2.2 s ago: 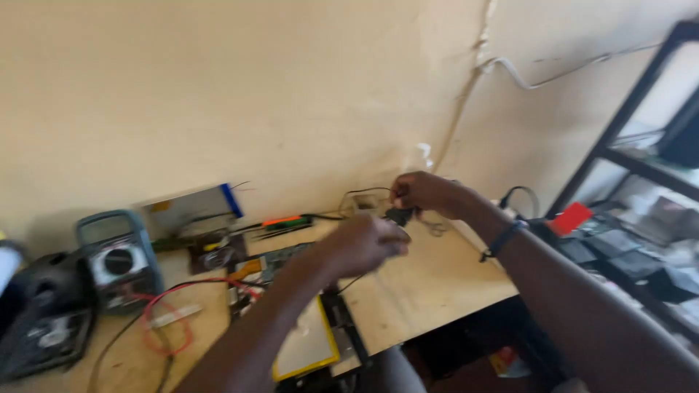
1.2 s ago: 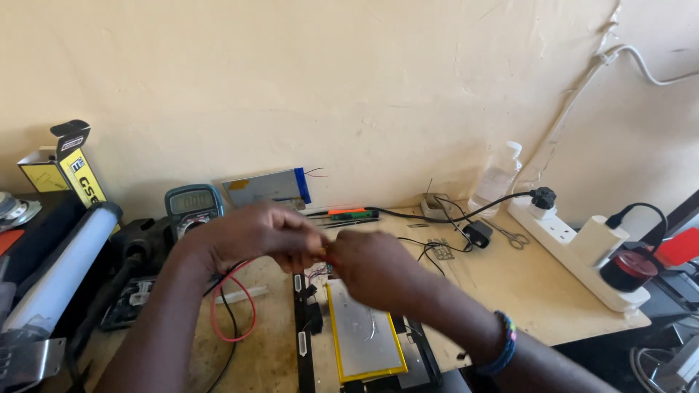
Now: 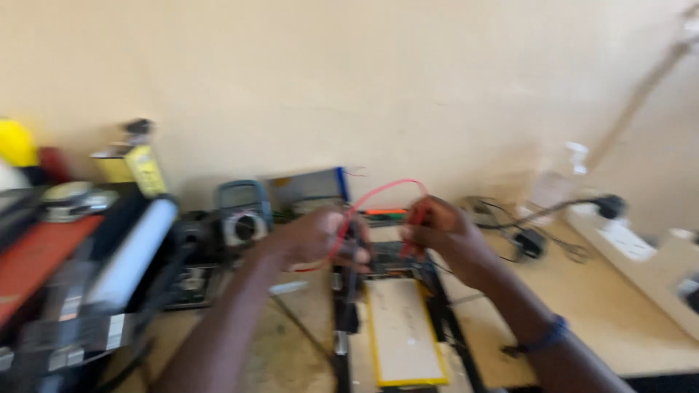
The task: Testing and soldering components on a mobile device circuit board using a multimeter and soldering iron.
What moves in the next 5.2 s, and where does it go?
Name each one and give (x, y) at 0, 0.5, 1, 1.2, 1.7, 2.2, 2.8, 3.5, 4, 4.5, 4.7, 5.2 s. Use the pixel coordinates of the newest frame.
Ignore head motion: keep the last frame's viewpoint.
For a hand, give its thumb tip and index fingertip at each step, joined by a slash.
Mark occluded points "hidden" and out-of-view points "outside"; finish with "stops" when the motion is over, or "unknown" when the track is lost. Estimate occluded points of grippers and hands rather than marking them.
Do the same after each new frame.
red multimeter probe: (415, 227) (414, 239) (415, 240) (415, 240) (413, 242) (407, 248) (406, 260) stops
black multimeter probe: (357, 236) (361, 239) (365, 242) (365, 242) (365, 243) (365, 245) (365, 250) (370, 249) (365, 258) (362, 254) stops
left hand: (368, 257)/(369, 243) (371, 265)/(373, 249) (373, 267)/(376, 253) (373, 269)/(375, 255) (374, 268)/(375, 255) (370, 270)/(374, 260) (370, 266)/(377, 266) (368, 260)/(381, 262) (360, 274)/(376, 277) (368, 271)/(376, 275) stops
right hand: (404, 230)/(408, 224) (401, 232)/(401, 236) (401, 239)/(400, 241) (399, 242)/(400, 243) (397, 249)/(396, 247) (394, 253)/(400, 253) stops

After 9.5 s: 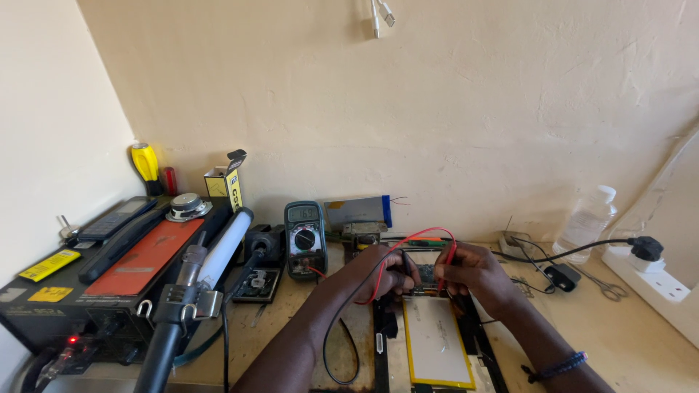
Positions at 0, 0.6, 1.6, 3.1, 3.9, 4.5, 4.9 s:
red multimeter probe: (447, 265) (450, 263) (449, 265) (446, 265) (453, 252) (387, 235) (359, 264)
black multimeter probe: (406, 265) (405, 261) (406, 264) (407, 266) (404, 249) (366, 243) (350, 258)
left hand: (412, 288)/(416, 283) (414, 281)/(417, 275) (414, 284)/(416, 278) (413, 283)/(415, 278) (418, 251)/(416, 246) (364, 235)/(381, 230) (346, 262)/(353, 256)
right hand: (436, 271)/(436, 268) (440, 263)/(440, 265) (440, 265)/(440, 266) (439, 268)/(438, 269) (448, 250)/(447, 242) (395, 236)/(384, 224) (389, 242)/(375, 227)

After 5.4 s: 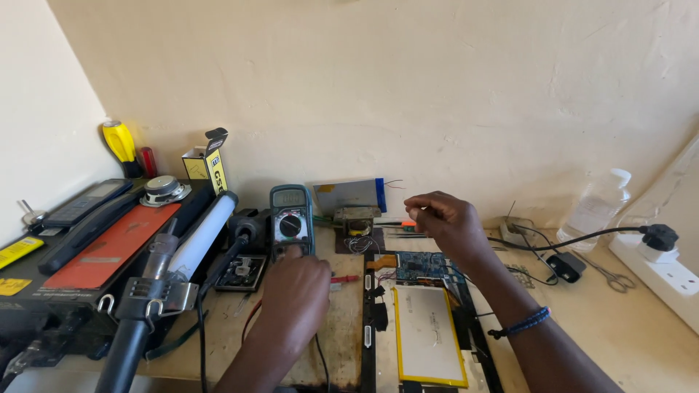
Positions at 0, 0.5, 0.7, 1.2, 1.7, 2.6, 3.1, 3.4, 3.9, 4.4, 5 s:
left hand: (315, 290)/(319, 293) (374, 240)/(371, 242) (394, 212)/(394, 210) (377, 220)/(376, 214) (342, 193)/(353, 194) (349, 190)/(361, 207) (351, 190)/(363, 207) (351, 190)/(363, 207) (353, 191)/(365, 208) (356, 192)/(366, 208) (369, 218)/(355, 230)
right hand: (413, 212)/(405, 205) (425, 206)/(419, 198) (427, 202)/(419, 194) (434, 195)/(426, 189) (476, 192)/(468, 189) (477, 193)/(470, 188) (474, 194)/(467, 189) (473, 194)/(466, 189) (472, 194)/(465, 190) (469, 192)/(462, 187) (474, 184)/(462, 192)

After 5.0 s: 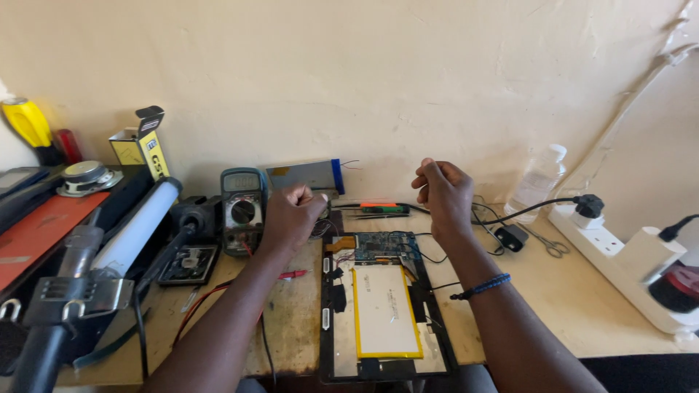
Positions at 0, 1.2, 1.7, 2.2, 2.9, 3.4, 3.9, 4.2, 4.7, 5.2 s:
black soldering iron: (169, 249) (169, 249) (169, 249) (169, 249) (169, 249) (155, 248) (383, 150) (451, 217) (440, 219) (435, 218)
left hand: (324, 201)/(310, 215) (383, 251)/(378, 245) (381, 249)/(382, 248) (385, 253)/(386, 251) (381, 256)/(380, 248) (381, 258)/(381, 255) (382, 254)/(378, 246) stops
right hand: (426, 163)/(416, 171) (379, 191)/(381, 206) (375, 208)/(373, 206) (383, 191)/(383, 196) (230, 231)/(231, 224) (152, 263)/(153, 253) (407, 132)/(381, 147) (481, 184)/(462, 200) (455, 198)/(443, 208) (441, 189)/(430, 207)

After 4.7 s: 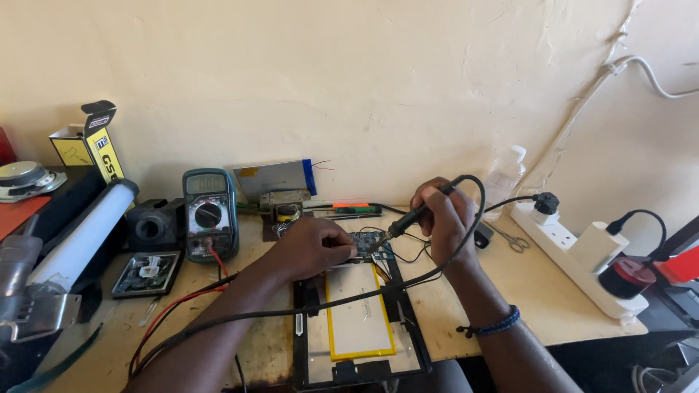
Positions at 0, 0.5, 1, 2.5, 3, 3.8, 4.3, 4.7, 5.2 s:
black soldering iron: (412, 216) (407, 216) (405, 217) (402, 219) (403, 218) (390, 221) (389, 221) stops
right hand: (426, 195)/(414, 205) (413, 187)/(402, 205) (410, 190)/(400, 205) (401, 198)/(394, 209) (401, 196)/(396, 207) (398, 199)/(389, 207) (393, 203)/(384, 212) (386, 203)/(377, 212) (382, 205)/(377, 214)

